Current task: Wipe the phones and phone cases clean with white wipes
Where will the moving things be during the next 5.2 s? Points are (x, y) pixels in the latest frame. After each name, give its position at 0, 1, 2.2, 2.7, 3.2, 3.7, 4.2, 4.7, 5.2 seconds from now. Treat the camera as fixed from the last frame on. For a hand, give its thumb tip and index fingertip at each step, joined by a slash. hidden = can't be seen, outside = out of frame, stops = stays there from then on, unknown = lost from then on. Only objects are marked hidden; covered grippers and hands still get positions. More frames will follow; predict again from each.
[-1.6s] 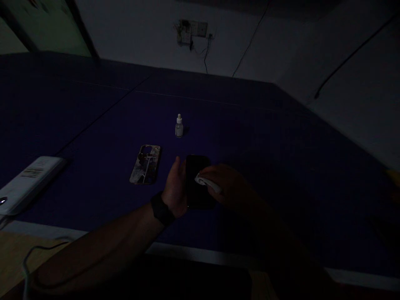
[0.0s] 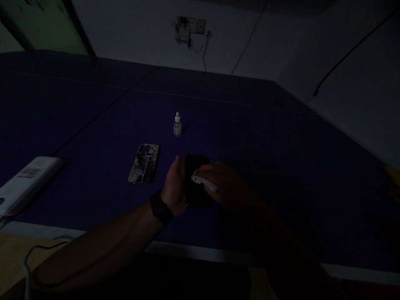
right hand: (204, 184)/(193, 179) (205, 187)/(193, 182) (205, 190)/(192, 184) (205, 191)/(192, 184) (205, 187)/(193, 181) (207, 184)/(195, 180) (208, 184)/(200, 180) (209, 183)/(197, 176) (209, 184)/(202, 180)

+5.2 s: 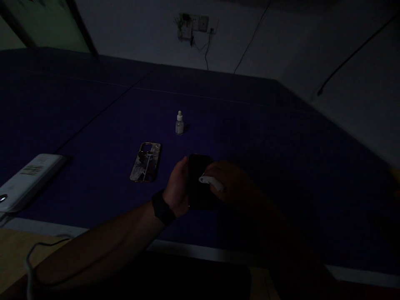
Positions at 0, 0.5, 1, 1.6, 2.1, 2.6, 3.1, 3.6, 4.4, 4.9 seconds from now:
white wipe: (211, 181) (210, 186) (209, 187) (209, 187) (209, 187) (209, 187) (209, 187) (211, 181) (211, 190) (208, 199)
right hand: (210, 183)/(203, 179) (209, 189)/(199, 184) (210, 190)/(198, 185) (209, 190)/(199, 184) (210, 190)/(199, 184) (210, 190)/(199, 184) (210, 190)/(200, 184) (211, 185)/(202, 179) (207, 193)/(201, 193) (206, 197)/(201, 197)

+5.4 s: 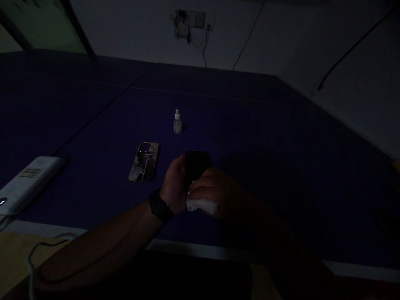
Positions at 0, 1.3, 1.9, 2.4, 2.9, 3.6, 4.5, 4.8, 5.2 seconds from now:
white wipe: (201, 204) (198, 196) (208, 192) (208, 190) (206, 199) (211, 187) (206, 201) (214, 179) (214, 179)
right hand: (193, 201)/(186, 199) (195, 196)/(188, 193) (199, 196)/(194, 194) (204, 192)/(196, 189) (204, 199)/(196, 196) (206, 190)/(200, 188) (204, 199)/(196, 197) (209, 182)/(201, 177) (207, 182)/(200, 180)

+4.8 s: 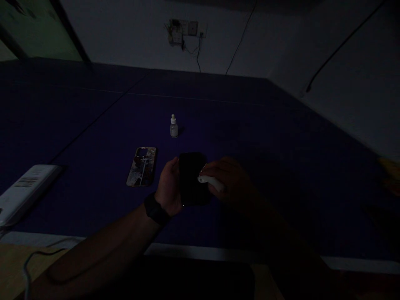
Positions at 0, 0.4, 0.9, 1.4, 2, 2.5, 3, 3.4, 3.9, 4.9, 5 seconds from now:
black smartphone: (194, 178) (195, 179) (198, 181) (199, 183) (200, 184) (201, 185) stops
white wipe: (211, 181) (211, 181) (209, 176) (207, 179) (206, 169) (200, 171) (201, 164) (204, 165) (206, 166) (203, 175) (204, 177)
left hand: (181, 157)/(194, 159) (182, 159)/(196, 160) (185, 159)/(201, 161) (187, 161)/(202, 163) (189, 161)/(205, 163) (188, 163)/(204, 163) (190, 162)/(207, 165) (190, 163)/(208, 166) stops
right hand: (206, 183)/(198, 179) (205, 184)/(198, 182) (207, 179)/(197, 173) (208, 183)/(194, 178) (209, 175)/(199, 168) (207, 182)/(192, 174) (206, 172)/(194, 163) (208, 172)/(196, 164) (210, 172)/(198, 164) (209, 178)/(196, 175) (209, 178)/(198, 175)

